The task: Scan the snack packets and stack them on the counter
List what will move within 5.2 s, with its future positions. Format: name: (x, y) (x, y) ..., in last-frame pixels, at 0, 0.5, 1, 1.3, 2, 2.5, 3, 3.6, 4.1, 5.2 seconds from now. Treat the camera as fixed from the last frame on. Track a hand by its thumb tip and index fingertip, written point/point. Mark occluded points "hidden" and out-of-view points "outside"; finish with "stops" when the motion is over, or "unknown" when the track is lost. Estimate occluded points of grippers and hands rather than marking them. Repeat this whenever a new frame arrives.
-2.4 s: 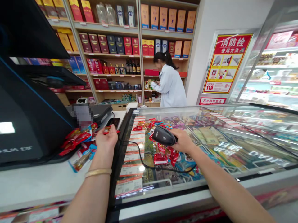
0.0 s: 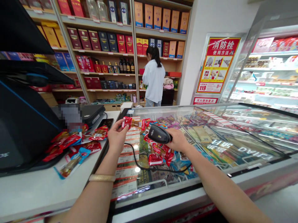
black barcode scanner: (159, 134) (160, 136) (161, 133) (164, 128) (163, 129) (163, 130) (161, 132) stops
red snack packet: (132, 122) (91, 125) (95, 130) (100, 130) stops
red snack packet: hidden hidden hidden (149, 135) (146, 132) (131, 124) (134, 122) (135, 127) (136, 131) (76, 133)
left hand: (129, 125)/(125, 119) (99, 126)/(91, 127) (104, 128)/(95, 130) (131, 128)/(129, 125) (148, 137)/(145, 134) (129, 127)/(125, 127) (137, 130)/(133, 123) (128, 132)/(135, 126) (130, 132)/(137, 129) (98, 128)/(79, 124)
right hand: (163, 141)/(161, 135) (164, 142)/(162, 138) (163, 140)/(162, 134) (164, 137)/(165, 129) (164, 137)/(164, 131) (164, 137)/(164, 131) (163, 139)/(163, 133) stops

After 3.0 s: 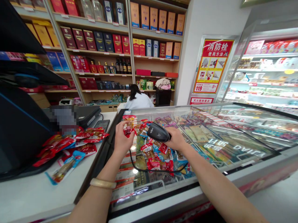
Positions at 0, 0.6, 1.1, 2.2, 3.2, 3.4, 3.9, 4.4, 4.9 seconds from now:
red snack packet: (130, 124) (131, 128) (132, 133) (69, 136) (70, 136) (70, 136) (70, 136) (70, 136) hidden
red snack packet: hidden hidden hidden hidden (143, 143) (138, 132) (139, 128) (139, 128) (77, 128)
left hand: (134, 131)/(129, 124) (125, 134)/(132, 127) (126, 134)/(133, 130) (93, 131)/(72, 127) (142, 141)/(137, 141) (133, 131)/(129, 132) (135, 130)/(130, 130) (135, 130)/(130, 131) (85, 128)/(78, 130)

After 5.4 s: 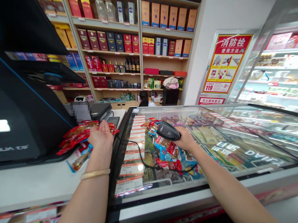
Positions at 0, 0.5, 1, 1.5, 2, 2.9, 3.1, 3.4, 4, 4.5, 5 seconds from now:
red snack packet: hidden (159, 136) (156, 137) (148, 125) (149, 127) (103, 113) (84, 120) (86, 125) (92, 126) hidden hidden
red snack packet: (169, 165) (169, 165) (169, 165) (169, 165) (169, 165) (169, 165) (169, 165) (169, 165) (171, 164) (164, 154) (151, 133)
left hand: (97, 124)/(96, 124) (161, 140)/(158, 135) (161, 142)/(156, 142) (146, 126)/(142, 128) (146, 125)/(144, 129) (103, 115)/(100, 117) (83, 122)/(83, 123) (87, 126)/(84, 125) (166, 163)/(164, 155) (162, 155)/(158, 156) (147, 137)/(145, 135)

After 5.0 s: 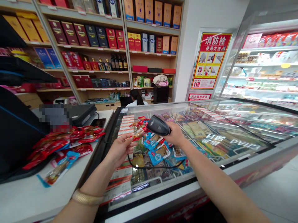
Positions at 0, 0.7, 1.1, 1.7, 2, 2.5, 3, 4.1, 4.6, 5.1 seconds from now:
black barcode scanner: (158, 126) (157, 127) (156, 129) (149, 138) (148, 139) (144, 142) (145, 140) (152, 131) (154, 129) (155, 129)
red snack packet: (139, 133) (138, 136) (131, 136) (128, 131) (129, 131) (131, 128) (133, 128) (53, 132) (48, 134) (48, 134)
left hand: (135, 138)/(132, 136) (140, 140)/(135, 138) (129, 131)/(124, 134) (122, 129)/(116, 135) (122, 132)/(118, 135) (122, 132)/(119, 135) (124, 132)/(120, 135) (50, 132)/(46, 137) (147, 143)/(148, 139) (156, 162)/(154, 154)
right hand: (159, 133)/(159, 127) (160, 134)/(158, 128) (159, 135)/(158, 130) (154, 145)/(151, 138) (154, 146)/(150, 140) (152, 148)/(148, 141) (151, 147)/(149, 140) (158, 138)/(155, 132) (158, 136)/(156, 129) (158, 136)/(156, 129)

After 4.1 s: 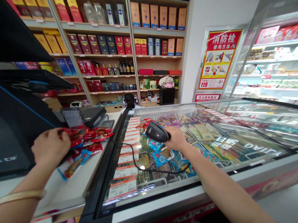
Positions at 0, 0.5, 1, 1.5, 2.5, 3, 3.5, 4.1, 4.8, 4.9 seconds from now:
black barcode scanner: (157, 133) (159, 130) (160, 130) (162, 129) (156, 138) (154, 141) (155, 139) (157, 136) (160, 130) (160, 130)
blue snack packet: (163, 155) (163, 155) (164, 154) (157, 153) (129, 131) (134, 135) (125, 127) (88, 129) (105, 127) (105, 127)
left hand: (68, 131)/(65, 136) (152, 144)/(153, 140) (161, 163)/(159, 155) (156, 155)/(156, 151) (131, 138)/(132, 132) (134, 138)/(134, 134) (124, 131)/(124, 128) (91, 133)/(79, 128) (153, 144)/(152, 136) (156, 149)/(155, 137)
right hand: (163, 139)/(160, 134) (163, 137)/(161, 130) (163, 137)/(161, 131) (164, 136)/(163, 130) (161, 142)/(157, 137) (159, 146)/(157, 141) (160, 144)/(156, 138) (161, 142)/(158, 137) (163, 137)/(162, 130) (163, 137)/(162, 130)

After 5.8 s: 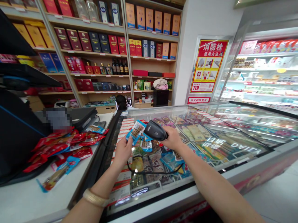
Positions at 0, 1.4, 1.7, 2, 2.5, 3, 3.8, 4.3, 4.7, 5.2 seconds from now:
black barcode scanner: (155, 131) (155, 133) (156, 132) (156, 131) (156, 130) (156, 131) (151, 138) (152, 137) (154, 135) (162, 124)
blue snack packet: (136, 131) (79, 135) (92, 136) stops
blue snack packet: (146, 144) (146, 144) (146, 144) (146, 144) (148, 147) (131, 140) (132, 130) (120, 126) (105, 128) (83, 132)
left hand: (135, 136)/(136, 137) (90, 134)/(84, 132) unknown
right hand: (157, 139)/(157, 131) (156, 140)/(156, 134) (157, 139)/(157, 133) (158, 138)/(157, 130) (159, 138)/(157, 131) (158, 138)/(157, 132) (155, 146)/(153, 140) (155, 144)/(154, 139) (157, 142)/(155, 136) (163, 131)/(163, 127)

